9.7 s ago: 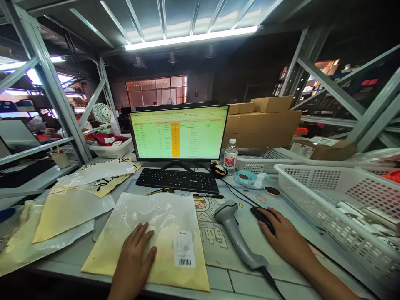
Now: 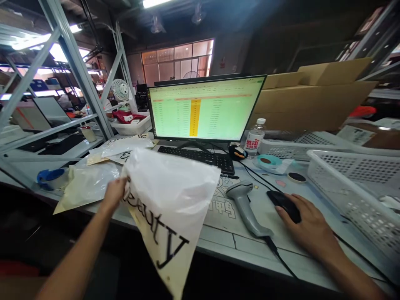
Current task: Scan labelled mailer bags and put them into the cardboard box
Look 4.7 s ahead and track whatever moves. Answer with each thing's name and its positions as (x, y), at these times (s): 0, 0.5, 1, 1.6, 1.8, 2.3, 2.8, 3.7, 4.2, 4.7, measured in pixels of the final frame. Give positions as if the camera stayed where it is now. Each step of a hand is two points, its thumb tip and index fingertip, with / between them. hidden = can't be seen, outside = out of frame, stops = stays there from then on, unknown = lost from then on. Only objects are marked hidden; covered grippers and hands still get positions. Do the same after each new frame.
right hand: (279, 205)/(284, 194) (273, 200)/(278, 190) (273, 201)/(277, 193) (272, 201)/(273, 192) (272, 201)/(275, 192) (272, 202)/(275, 194) (272, 202)/(274, 194) stops

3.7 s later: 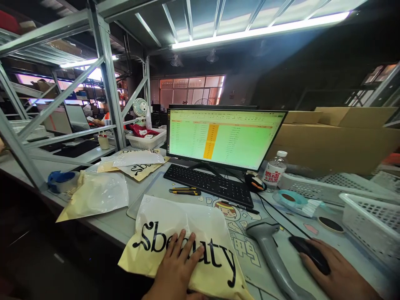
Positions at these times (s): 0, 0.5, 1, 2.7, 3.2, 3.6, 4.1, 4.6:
left hand: (198, 297)/(202, 247) (202, 295)/(202, 247) (201, 266)/(212, 253) (180, 183)/(179, 176) (180, 183)/(179, 176) (180, 183)/(179, 176) stops

